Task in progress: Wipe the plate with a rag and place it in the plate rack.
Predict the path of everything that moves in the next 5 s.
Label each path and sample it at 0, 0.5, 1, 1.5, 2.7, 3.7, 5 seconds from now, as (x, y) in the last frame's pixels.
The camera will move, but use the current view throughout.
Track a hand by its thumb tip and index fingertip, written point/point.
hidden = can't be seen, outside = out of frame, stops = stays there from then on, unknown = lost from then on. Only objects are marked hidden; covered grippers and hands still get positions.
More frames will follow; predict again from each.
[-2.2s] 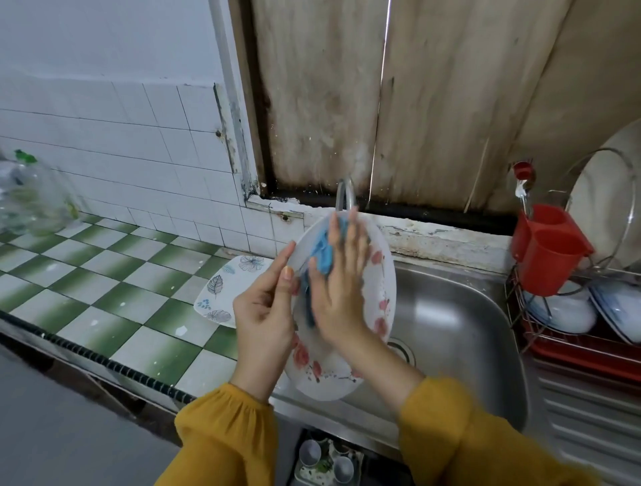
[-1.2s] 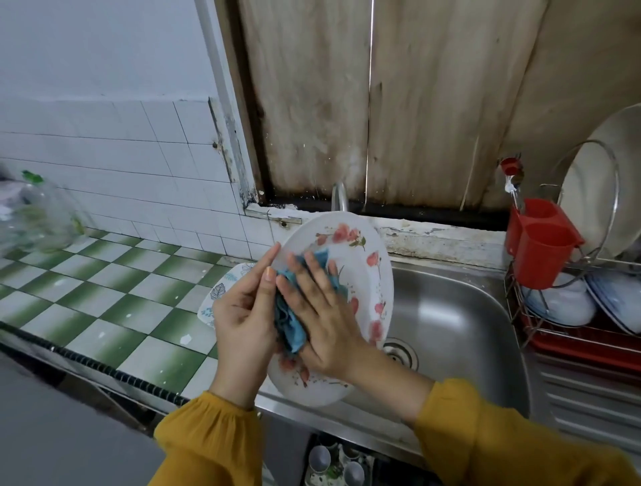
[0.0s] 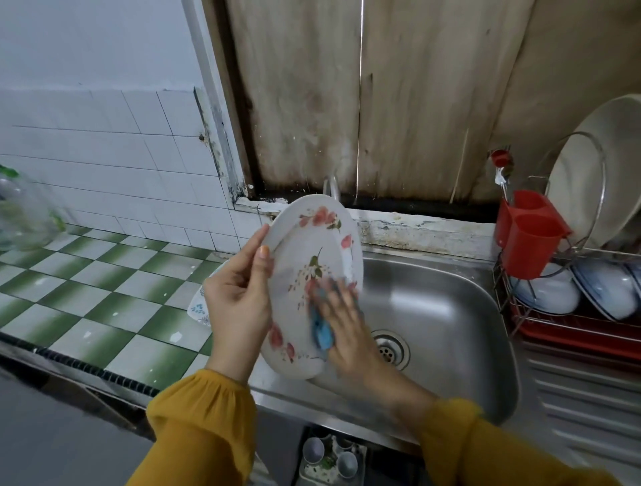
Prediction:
round white plate with red roses: (309, 286) (328, 280) (357, 301) (383, 286) outside outside outside
blue rag: (322, 323) (302, 314) (359, 230) (416, 245) outside outside outside
left hand: (266, 245)/(262, 220) (281, 251)/(283, 227) (319, 263)/(324, 239) (351, 255)/(358, 229) (563, 338)/(576, 320) outside outside
right hand: (313, 325)/(322, 283) (284, 323)/(291, 270) (351, 230)/(374, 193) (414, 236)/(443, 209) outside outside outside

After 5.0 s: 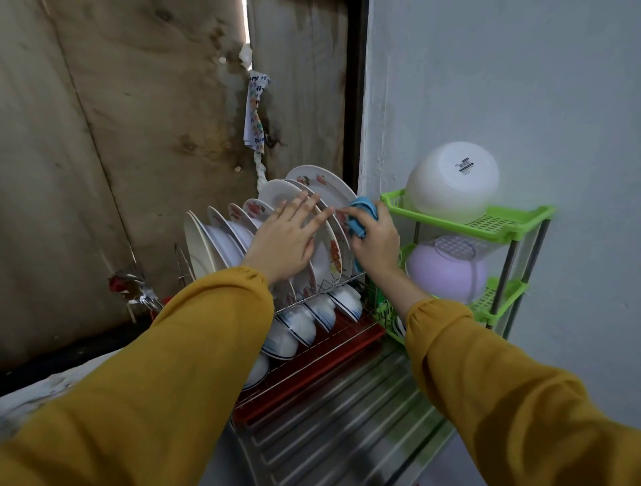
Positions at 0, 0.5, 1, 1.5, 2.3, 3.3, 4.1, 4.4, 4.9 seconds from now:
round white plate with red roses: (325, 222) (330, 227) (345, 222) (345, 222) hidden hidden hidden hidden hidden
blue rag: (361, 217) (364, 242) (359, 265) (220, 402) outside outside outside outside outside
left hand: (313, 236)/(326, 206) (304, 245)/(308, 212) (302, 271)/(307, 228) (158, 433)/(153, 369) outside outside outside unknown
right hand: (349, 223)/(345, 211) (361, 256)/(347, 234) (355, 276)/(343, 249) (207, 412)/(191, 381) outside outside outside outside outside

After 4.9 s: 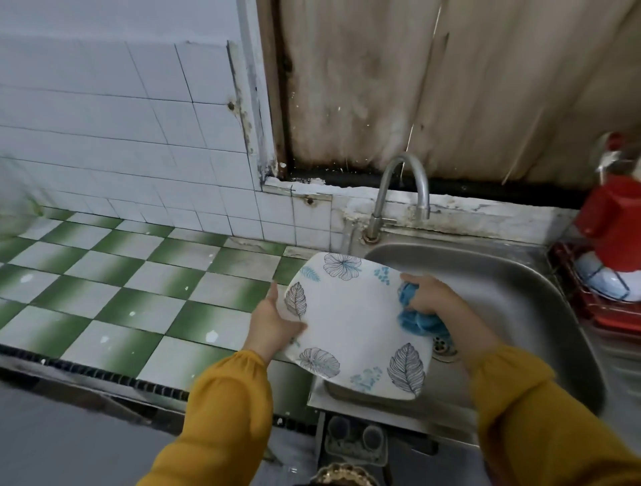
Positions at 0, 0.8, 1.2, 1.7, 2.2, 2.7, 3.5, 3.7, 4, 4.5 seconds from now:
square white plate with leaf pattern: (357, 324) (433, 314) (461, 317) (488, 326) (522, 318) (534, 317) (515, 315) (540, 321) (516, 307) (555, 325)
blue rag: (417, 312) (508, 321) (528, 328) (476, 330) (466, 309) (484, 259) (456, 319) (506, 237) (467, 315) (505, 204)
left hand: (303, 330)/(277, 290) (386, 275)/(401, 279) (402, 283)/(420, 285) (441, 310)/(442, 302) (453, 313)/(466, 305) (459, 310)/(468, 295) (428, 307)/(449, 296) (447, 305)/(478, 301) (430, 292)/(449, 283) (474, 292)/(482, 304)
right hand: (406, 307)/(401, 275) (500, 316)/(481, 288) (520, 321)/(520, 326) (466, 336)/(474, 291) (464, 318)/(456, 274) (484, 267)/(479, 222) (461, 333)/(438, 309) (506, 245)/(504, 209) (463, 331)/(454, 293) (495, 219)/(519, 173)

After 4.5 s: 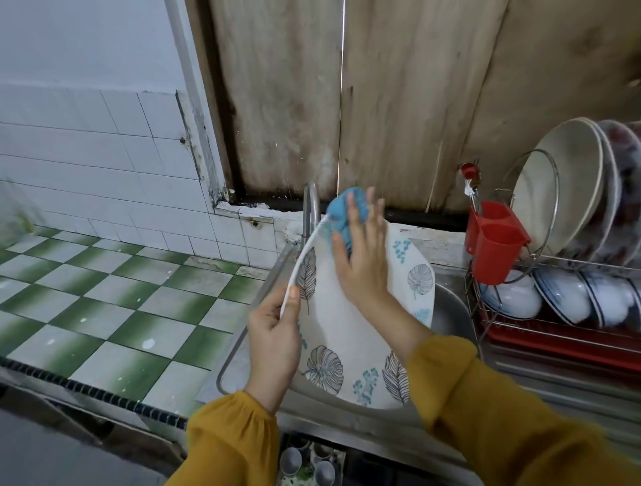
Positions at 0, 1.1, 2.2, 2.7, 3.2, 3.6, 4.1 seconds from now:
square white plate with leaf pattern: (361, 311) (361, 289) hidden (366, 340) (352, 321) (348, 314) (327, 273)
blue rag: (347, 214) (405, 220) hidden (360, 273) (336, 269) (328, 225) (382, 296)
right hand: (337, 226)/(356, 190) (386, 233)/(408, 207) unknown

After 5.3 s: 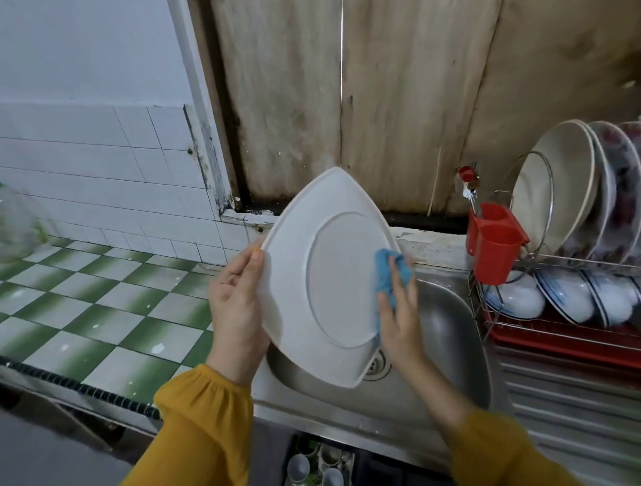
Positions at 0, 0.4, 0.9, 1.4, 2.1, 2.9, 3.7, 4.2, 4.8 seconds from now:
square white plate with leaf pattern: (332, 278) (349, 294) (337, 285) (371, 337) (413, 301) outside outside outside outside
blue rag: (392, 274) (330, 233) (415, 303) (423, 243) (433, 354) hidden hidden outside outside
left hand: (263, 254)/(268, 238) (296, 257)/(304, 243) (258, 255)/(260, 250) (325, 267)/(334, 251) (386, 240)/(380, 211) outside outside outside outside
right hand: (377, 282)/(390, 250) (315, 254)/(323, 217) (403, 317)/(413, 278) (439, 234)/(452, 194) (410, 381)/(411, 305) outside unknown

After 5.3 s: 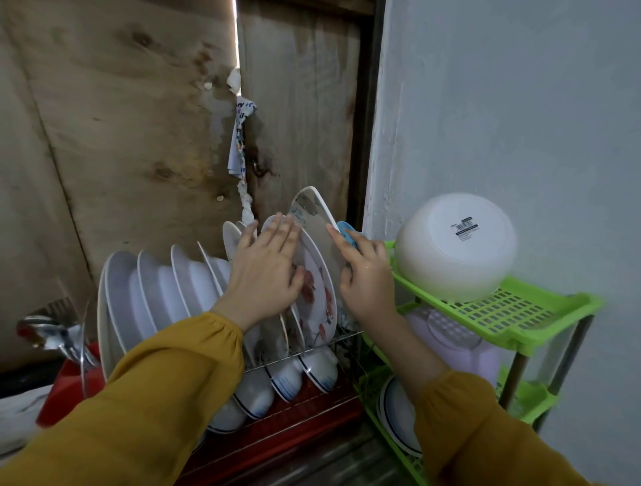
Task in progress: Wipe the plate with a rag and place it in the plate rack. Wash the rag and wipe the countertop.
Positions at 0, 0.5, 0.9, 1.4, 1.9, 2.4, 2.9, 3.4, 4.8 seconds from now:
blue rag: (347, 233) (349, 241) (364, 282) (327, 391) outside outside hidden hidden hidden
left hand: (301, 264)/(289, 230) (279, 248)/(245, 219) (284, 282)/(247, 243) (278, 372)/(265, 334) outside outside unknown
right hand: (355, 265)/(332, 223) (346, 264)/(329, 216) (359, 283)/(362, 232) (324, 357)/(325, 321) outside outside unknown

